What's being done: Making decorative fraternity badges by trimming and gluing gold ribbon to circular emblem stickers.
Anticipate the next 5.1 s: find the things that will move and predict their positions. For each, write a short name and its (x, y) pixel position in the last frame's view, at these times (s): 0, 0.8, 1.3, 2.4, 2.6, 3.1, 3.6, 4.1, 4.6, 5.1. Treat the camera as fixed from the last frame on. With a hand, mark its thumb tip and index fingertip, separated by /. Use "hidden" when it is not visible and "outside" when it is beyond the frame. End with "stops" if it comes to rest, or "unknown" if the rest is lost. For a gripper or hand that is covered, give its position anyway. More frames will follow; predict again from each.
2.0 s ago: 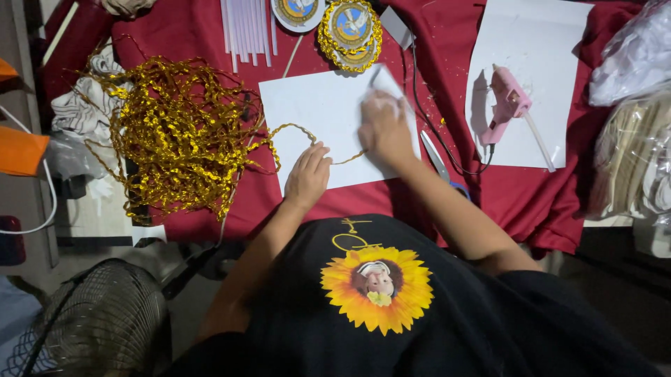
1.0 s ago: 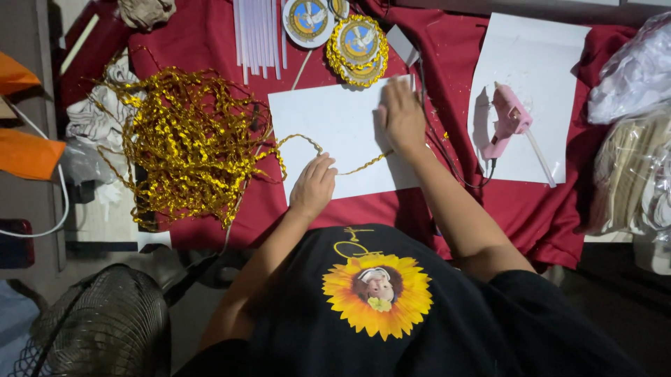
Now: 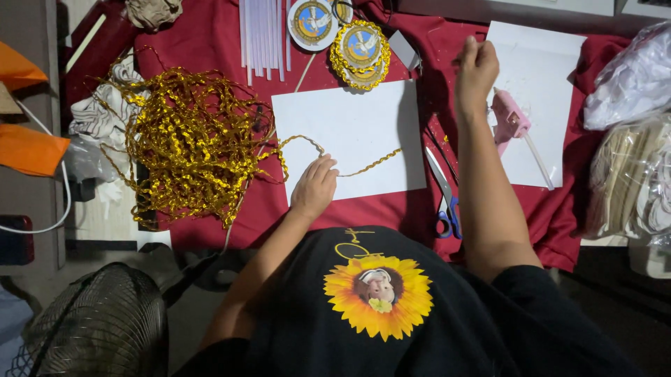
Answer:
gold zigzag ribbon strand: (320, 150) (327, 196) (274, 228) (286, 128) (273, 110) (258, 75) (268, 69) (285, 73) (287, 92) (287, 92)
round dove emblem sticker: (312, 22) (312, 22) (312, 22) (312, 22) (312, 22) (311, 26) (310, 31) (377, 113) (368, 140) (336, 118)
left hand: (335, 177)/(335, 172) (311, 160)/(311, 157) (314, 166)/(313, 162) (290, 139)/(289, 138) (287, 133)/(287, 133) (285, 130)/(284, 129) (279, 128)/(280, 124) (286, 130)/(280, 121) (338, 137)/(343, 137) (312, 123)/(315, 122)
right hand: (469, 41)/(460, 53) (390, 143)/(391, 143) (328, 173)/(324, 161) (358, 117)/(359, 117) (358, 87)/(361, 86) (306, 58)/(305, 33) (317, 33)/(314, 25) (405, 100)/(401, 102) (398, 143)/(393, 143) (375, 143)/(372, 146)

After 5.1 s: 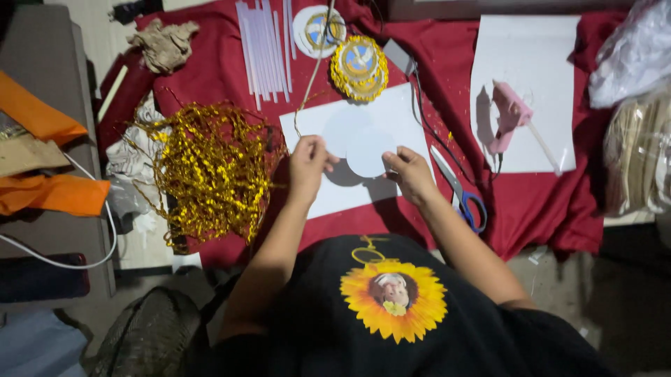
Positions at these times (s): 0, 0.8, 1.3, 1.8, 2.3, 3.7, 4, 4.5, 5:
round dove emblem sticker: (347, 133) (309, 140) (371, 178) (363, 169) (368, 134) (353, 132) (351, 138) (349, 144) (349, 144)
round dove emblem sticker: (370, 153) (300, 52) stops
pink hot glue gun: (510, 112) (510, 112) (510, 112) (510, 112) (510, 112) (510, 112) (510, 112) (510, 112) (514, 80)
left hand: (325, 143)/(327, 141) (289, 145)/(292, 145) (352, 170)/(357, 170) (347, 164)/(356, 160) (330, 153)/(331, 145) (351, 165)/(349, 160) stops
right hand: (386, 154)/(384, 157) (338, 90)/(334, 81) (390, 159)/(383, 156) (378, 158)/(376, 152) (396, 130)/(392, 136) (377, 129)/(379, 124) (368, 130)/(374, 127) (455, 155)/(456, 160) (504, 97)/(511, 88)

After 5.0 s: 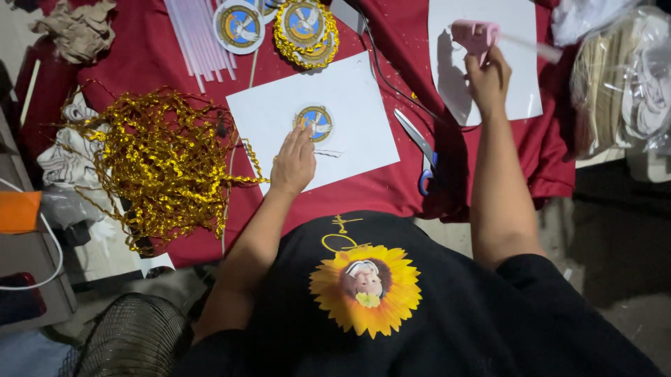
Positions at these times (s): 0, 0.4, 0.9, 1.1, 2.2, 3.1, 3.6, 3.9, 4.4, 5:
pink hot glue gun: (475, 38) (499, 18) (380, 85) (341, 95) (316, 97) (332, 91) (340, 92) (344, 93) (351, 94) (367, 103)
right hand: (470, 54)/(478, 44) (491, 38)/(494, 27) (408, 92)/(404, 91) (362, 104)/(364, 105) (335, 105)/(344, 105) (348, 101)/(356, 101) (356, 101)/(363, 104) (360, 102)/(364, 105) (365, 104)/(369, 108) (380, 117)/(386, 108)

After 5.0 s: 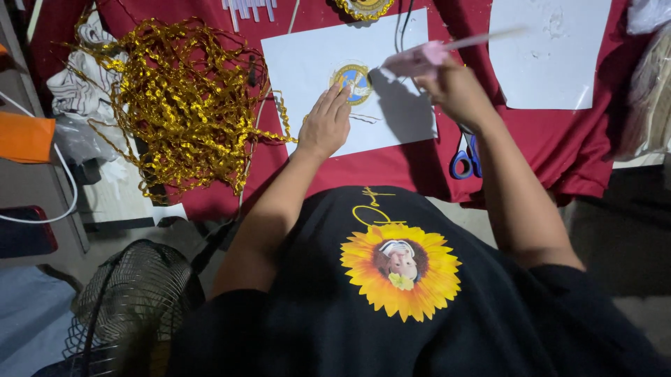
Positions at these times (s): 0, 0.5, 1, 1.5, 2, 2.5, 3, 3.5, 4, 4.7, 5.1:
gold zigzag ribbon strand: (290, 139) (290, 139) (357, 94) (356, 77) (357, 73) (357, 70) stops
pink hot glue gun: (419, 61) (569, 47) (566, 58) stops
left hand: (345, 114)/(345, 107) (353, 110)/(352, 103) (349, 101)/(347, 103) (347, 79)/(347, 82) (350, 65)/(348, 67) (349, 61)/(345, 63) (345, 64)/(340, 64) (339, 67)/(334, 71) stops
right hand: (423, 79)/(430, 69) (550, 63)/(569, 62) (422, 90)/(420, 83) (385, 77)/(382, 75) (376, 75)/(379, 74) (374, 74)/(378, 75) (373, 76)/(378, 74) (374, 75)/(376, 73) (378, 75)/(378, 70) (374, 77)/(373, 69) (371, 72)/(369, 68)

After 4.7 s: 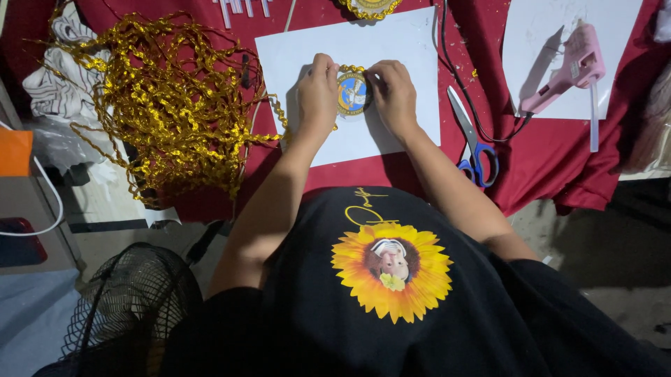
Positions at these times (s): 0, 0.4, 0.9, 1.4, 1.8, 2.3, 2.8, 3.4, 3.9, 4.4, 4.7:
gold zigzag ribbon strand: (350, 68) (349, 69) (349, 68) (349, 67) (348, 66) (349, 65) (345, 71) (341, 72) stops
right hand: (373, 79)/(372, 71) (369, 73)/(368, 68) (368, 74)/(370, 73) (375, 95)/(365, 75) (370, 95)/(363, 67) (371, 92)/(360, 64) (371, 93)/(359, 65) (370, 95)/(354, 66) (367, 93)/(354, 64) (364, 91)/(346, 65) (364, 90)/(346, 66)

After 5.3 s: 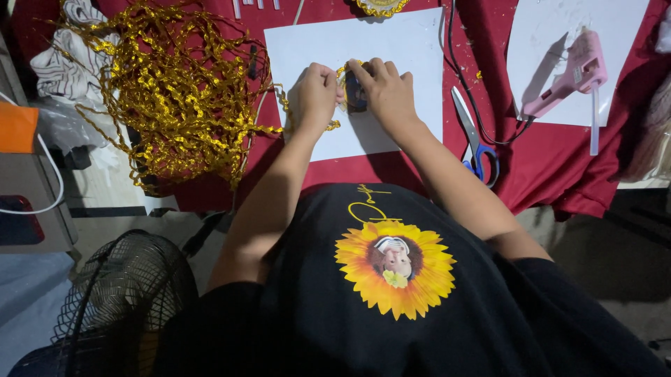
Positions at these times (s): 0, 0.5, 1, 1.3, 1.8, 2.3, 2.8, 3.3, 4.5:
left hand: (335, 72)/(334, 77) (336, 73)/(333, 81) (336, 73)/(332, 80) (338, 74)/(333, 81) (336, 74)/(332, 80) (335, 74)/(330, 82) (337, 77)/(331, 81) (337, 76)/(332, 81) (344, 84)/(331, 71)
right hand: (369, 87)/(351, 60) (365, 89)/(348, 67) (363, 92)/(347, 66) (361, 91)/(345, 70) (365, 85)/(355, 69) (464, 36)/(457, 50) (354, 103)/(354, 96) (359, 82)/(359, 80) (384, 94)/(375, 72)

